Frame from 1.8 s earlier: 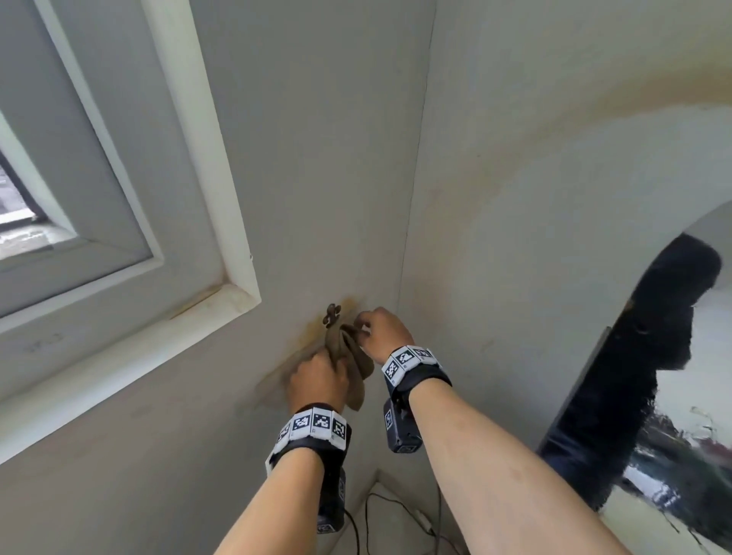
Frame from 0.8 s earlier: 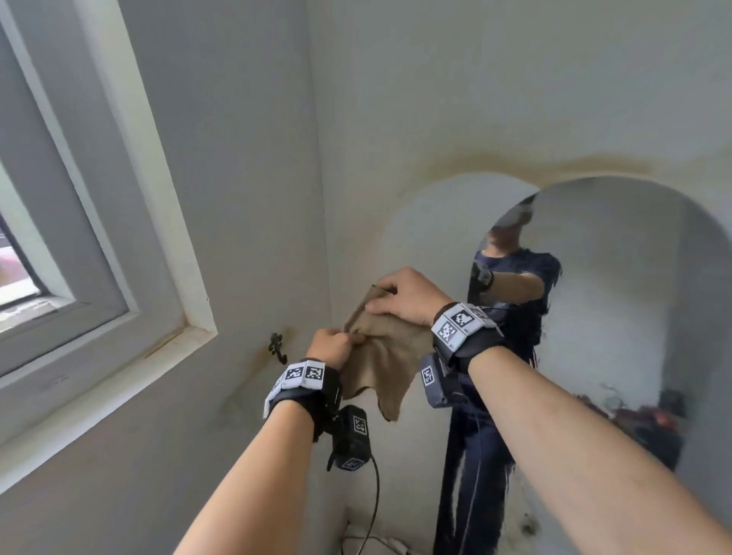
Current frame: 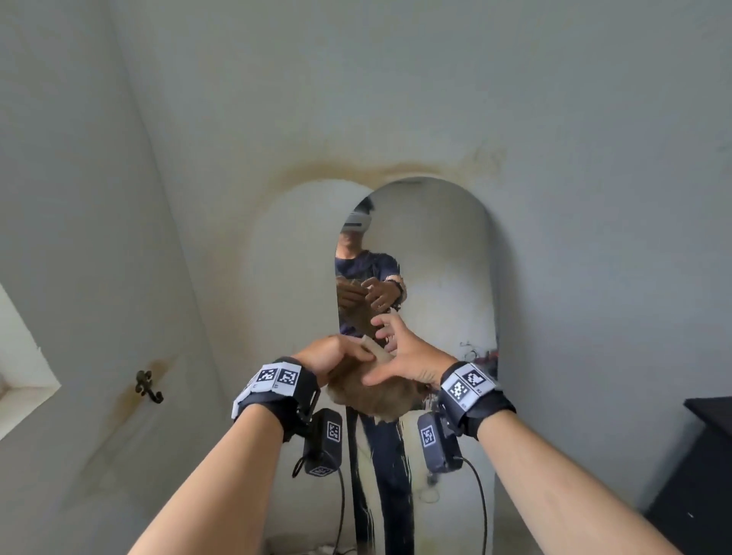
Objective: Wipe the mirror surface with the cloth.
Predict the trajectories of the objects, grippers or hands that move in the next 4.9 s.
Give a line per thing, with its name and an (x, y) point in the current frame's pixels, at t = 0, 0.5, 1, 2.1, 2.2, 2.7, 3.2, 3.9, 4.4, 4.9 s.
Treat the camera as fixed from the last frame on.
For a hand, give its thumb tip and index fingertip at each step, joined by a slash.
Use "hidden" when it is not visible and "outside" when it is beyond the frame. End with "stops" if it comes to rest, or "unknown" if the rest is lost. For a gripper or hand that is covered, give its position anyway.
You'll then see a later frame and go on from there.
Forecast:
brown cloth: (375, 390) (445, 282) (427, 181) (386, 266) (389, 283) (420, 241) (401, 257) (484, 249) (463, 248) (491, 299)
left hand: (374, 362)/(384, 363) (372, 278)/(353, 244) (359, 288)/(345, 262) (361, 298)/(345, 259) (356, 305)/(342, 260) (357, 299)/(348, 256) (370, 296)/(348, 261) (378, 289)/(346, 266) (380, 291)/(346, 266) (376, 307)/(347, 280)
right hand: (361, 379)/(367, 331) (442, 263)/(438, 266) (429, 189)/(436, 158) (382, 293)/(351, 268) (390, 305)/(359, 284) (423, 235)/(423, 207) (407, 275)/(372, 269) (498, 254)/(474, 231) (472, 264)/(455, 233) (505, 315)/(499, 278)

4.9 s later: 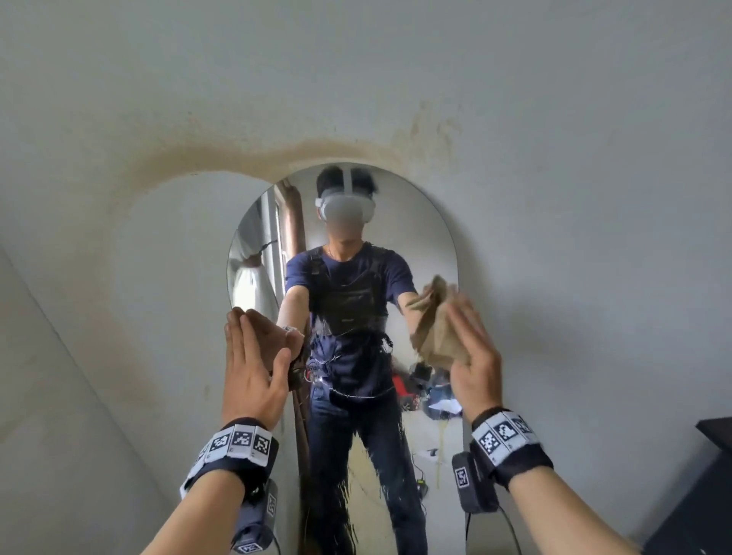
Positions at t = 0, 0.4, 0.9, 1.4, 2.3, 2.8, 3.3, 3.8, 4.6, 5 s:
brown cloth: (444, 330) (389, 319) (274, 351) (278, 277) (330, 278) (369, 468) (430, 323) (421, 398) (489, 382) (401, 411)
left hand: (284, 347)/(241, 312) (254, 351)/(245, 329) (218, 344)/(240, 327) (214, 345)/(221, 330) (270, 416)/(249, 373) (290, 412)/(256, 376) (299, 410)/(261, 380) (305, 407)/(264, 377) (306, 458)/(274, 418) (309, 466)/(278, 426)
right hand: (463, 350)/(452, 302) (380, 326)/(407, 292) (259, 354)/(253, 324) (271, 298)/(235, 256) (342, 296)/(330, 249) (369, 508)/(328, 465) (439, 312)/(441, 281) (432, 420)/(389, 383) (503, 370)/(504, 344) (405, 430)/(371, 391)

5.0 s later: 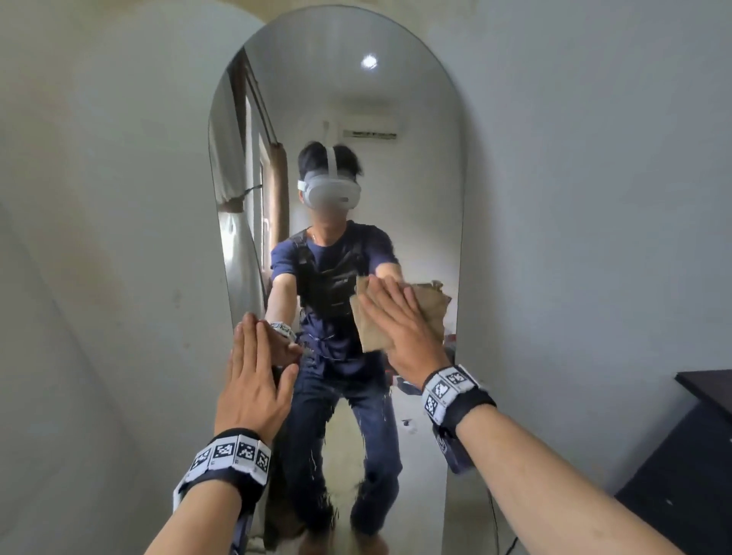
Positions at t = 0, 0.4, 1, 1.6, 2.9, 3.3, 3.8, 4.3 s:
brown cloth: (395, 314) (405, 395) (429, 363) (448, 515) (401, 494) (411, 387) (340, 333) (345, 462)
left hand: (291, 363)/(258, 321) (293, 371)/(258, 330) (295, 440)/(267, 400) (290, 509)/(264, 468) (304, 503)/(278, 465) (293, 515)/(269, 464) (284, 521)/(266, 457) (288, 493)/(266, 460)
right hand: (398, 336)/(365, 289) (428, 390)/(407, 345) (436, 384)/(418, 346) (463, 511)/(434, 485) (407, 495)/(370, 483) (431, 386)/(424, 358) (350, 342)/(323, 305) (357, 464)/(314, 452)

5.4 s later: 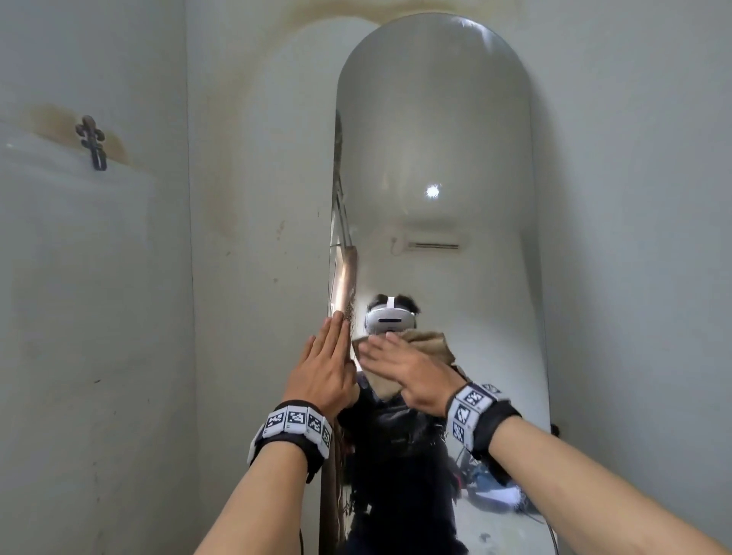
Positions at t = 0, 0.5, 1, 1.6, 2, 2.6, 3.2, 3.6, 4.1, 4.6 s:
brown cloth: (398, 362) (416, 228) (370, 270) (387, 400) (374, 242) (381, 432) (385, 240) (359, 371) (361, 400) (362, 202)
left hand: (351, 357)/(345, 319) (348, 374)/(340, 330) (354, 376)/(340, 330) (356, 418)/(336, 360) (346, 415)/(332, 367) (368, 461)/(331, 384) (356, 460)/(334, 388) (355, 455)/(331, 387) (357, 461)/(338, 392) (356, 393)/(344, 328)
right hand: (406, 371)/(359, 348) (436, 212)/(422, 181) (367, 281)/(330, 250) (400, 403)/(359, 371) (404, 257)/(372, 218) (377, 456)/(342, 428) (406, 251)/(386, 219) (363, 393)/(326, 361) (380, 405)/(347, 373) (380, 203)/(348, 179)

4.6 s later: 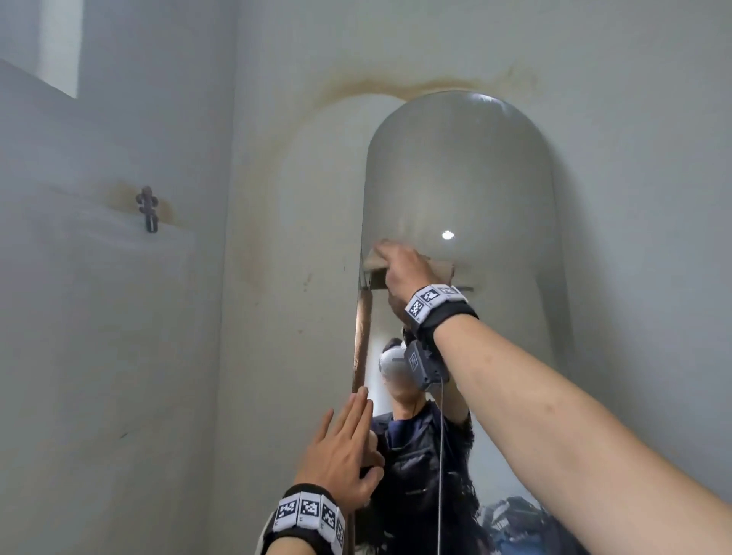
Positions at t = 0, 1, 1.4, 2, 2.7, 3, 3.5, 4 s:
brown cloth: (389, 263) outside (499, 409) outside outside outside (572, 436) outside
left hand: (382, 461)/(370, 390) outside/(361, 529) outside/(380, 524) outside/(382, 532) outside/(381, 529) outside/(382, 532) outside/(382, 532) outside/(381, 532)
right hand: (406, 265)/(376, 241) outside/(399, 524) (499, 427)/(462, 388) outside outside outside (601, 472)/(576, 421) outside

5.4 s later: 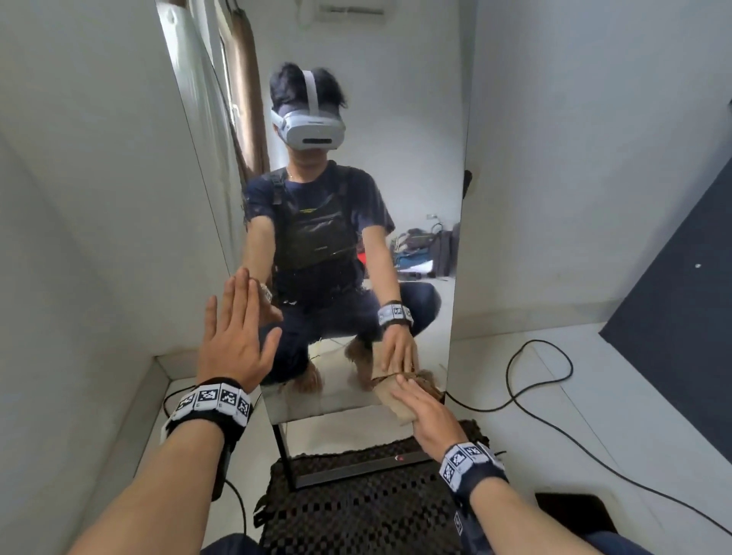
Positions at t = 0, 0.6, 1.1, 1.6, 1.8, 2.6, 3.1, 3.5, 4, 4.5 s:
brown cloth: (405, 396) (420, 303) (403, 369) (374, 307) (386, 390) (326, 206) (339, 397) (331, 442) (258, 179) (304, 404)
left hand: (275, 328)/(249, 282) (286, 345)/(261, 297) (285, 346)/(260, 298) (282, 345)/(261, 298) (279, 346)/(260, 297) (274, 353)/(261, 302) (264, 359)/(258, 302) (265, 361)/(257, 303) (241, 356)/(237, 305) (238, 363)/(238, 308)
right hand: (423, 415)/(389, 382) (441, 328)/(411, 289) (429, 388)/(407, 340) (392, 331)/(352, 299) (393, 421)/(362, 382) (353, 236)/(333, 181) (338, 424)/(312, 400) (356, 452)/(319, 423) (292, 209)/(254, 153) (307, 436)/(281, 414)

